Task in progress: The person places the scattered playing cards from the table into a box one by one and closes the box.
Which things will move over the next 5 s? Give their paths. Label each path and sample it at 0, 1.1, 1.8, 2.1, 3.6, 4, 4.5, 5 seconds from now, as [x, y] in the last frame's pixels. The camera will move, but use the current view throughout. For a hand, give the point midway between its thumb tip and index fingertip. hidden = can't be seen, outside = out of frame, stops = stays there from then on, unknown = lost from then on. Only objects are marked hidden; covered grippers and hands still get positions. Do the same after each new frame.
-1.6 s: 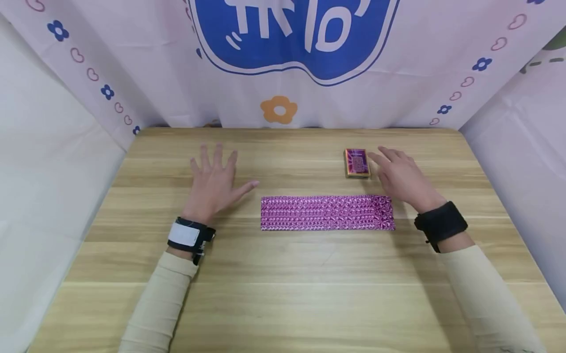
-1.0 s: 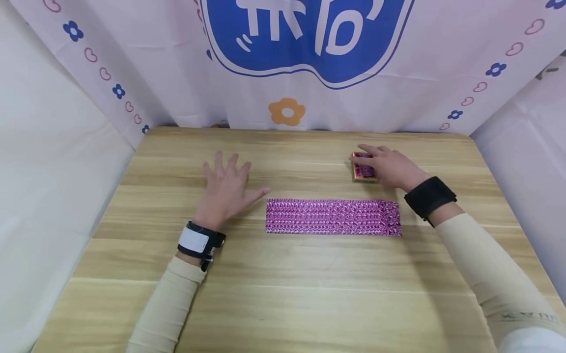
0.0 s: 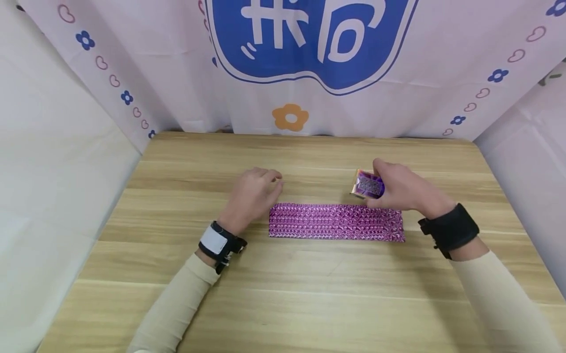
purple playing card box: [370, 185] [370, 203] [365, 202] [368, 199] [378, 196] [404, 202] [425, 219] [426, 220]
left hand: [275, 181] [330, 190] [333, 203] [334, 197] [347, 193] [368, 192] [379, 209] [380, 219]
right hand: [362, 193] [352, 204] [343, 203] [347, 200] [356, 197] [382, 201] [405, 216] [404, 217]

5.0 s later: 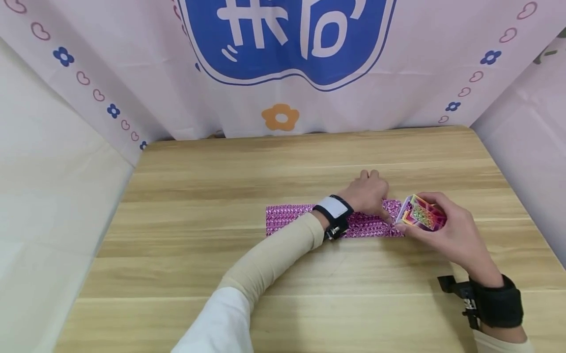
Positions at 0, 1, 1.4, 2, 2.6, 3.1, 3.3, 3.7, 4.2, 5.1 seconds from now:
pink patterned playing card: [393, 218] [391, 191] [389, 185] [394, 196] [398, 203] [403, 208] [404, 209] hidden hidden hidden
left hand: [377, 215] [383, 196] [383, 187] [383, 193] [383, 197] [386, 207] [391, 212] [393, 209] [372, 210] [374, 217]

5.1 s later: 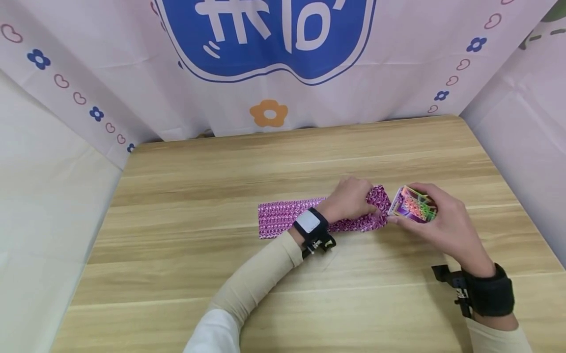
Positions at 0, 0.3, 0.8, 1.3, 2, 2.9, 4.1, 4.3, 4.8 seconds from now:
pink patterned playing card: [377, 203] [378, 188] [383, 180] [386, 190] [383, 197] [385, 202] [392, 204] hidden hidden
left hand: [365, 211] [371, 196] [379, 184] [378, 201] [384, 201] [374, 204] [380, 208] [380, 199] [366, 206]

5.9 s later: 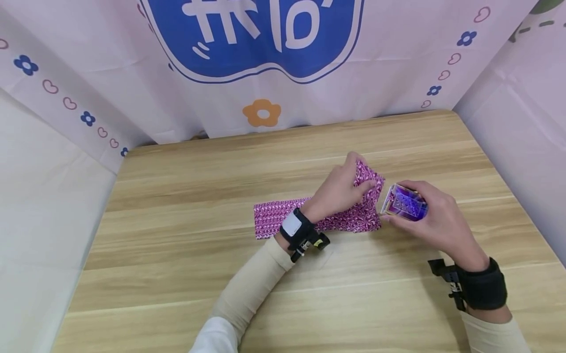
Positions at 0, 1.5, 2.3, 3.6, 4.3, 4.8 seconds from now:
pink patterned playing card: [368, 180] [380, 192] [388, 196] hidden hidden hidden
left hand: [363, 176] [377, 188] [375, 193] [373, 195] [365, 207] [365, 215]

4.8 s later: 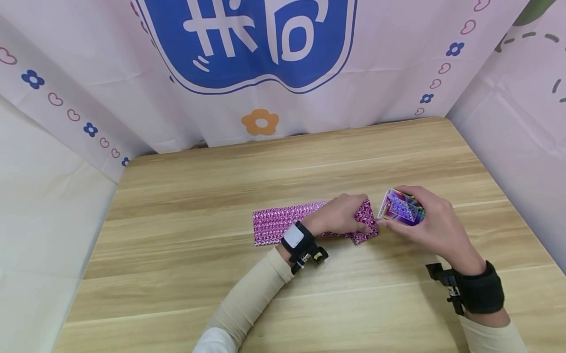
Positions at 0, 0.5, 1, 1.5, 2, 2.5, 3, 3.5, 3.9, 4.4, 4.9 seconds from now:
pink patterned playing card: [364, 218] [362, 183] [370, 186] [374, 192] [378, 193] [381, 198] [386, 203] hidden hidden hidden hidden
left hand: [361, 219] [354, 176] [362, 175] [369, 186] [360, 181] [367, 190] [374, 203] [373, 206] [362, 192] [351, 215] [353, 215]

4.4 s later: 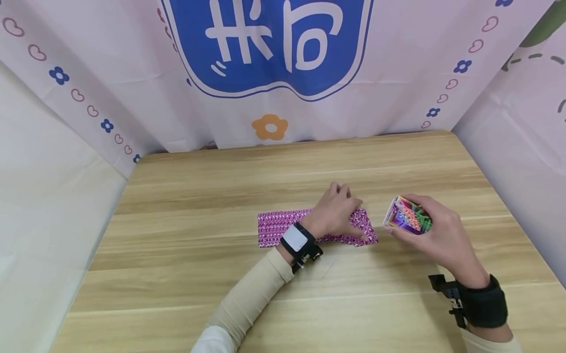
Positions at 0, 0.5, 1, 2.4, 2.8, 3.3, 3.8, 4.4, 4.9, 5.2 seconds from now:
pink patterned playing card: [363, 226] [366, 222] [371, 201] [380, 204] [382, 202] [386, 207] [391, 211] hidden hidden hidden
left hand: [357, 221] [358, 221] [363, 197] [379, 202] [366, 191] [374, 202] [379, 211] [374, 205] [355, 214] [358, 217]

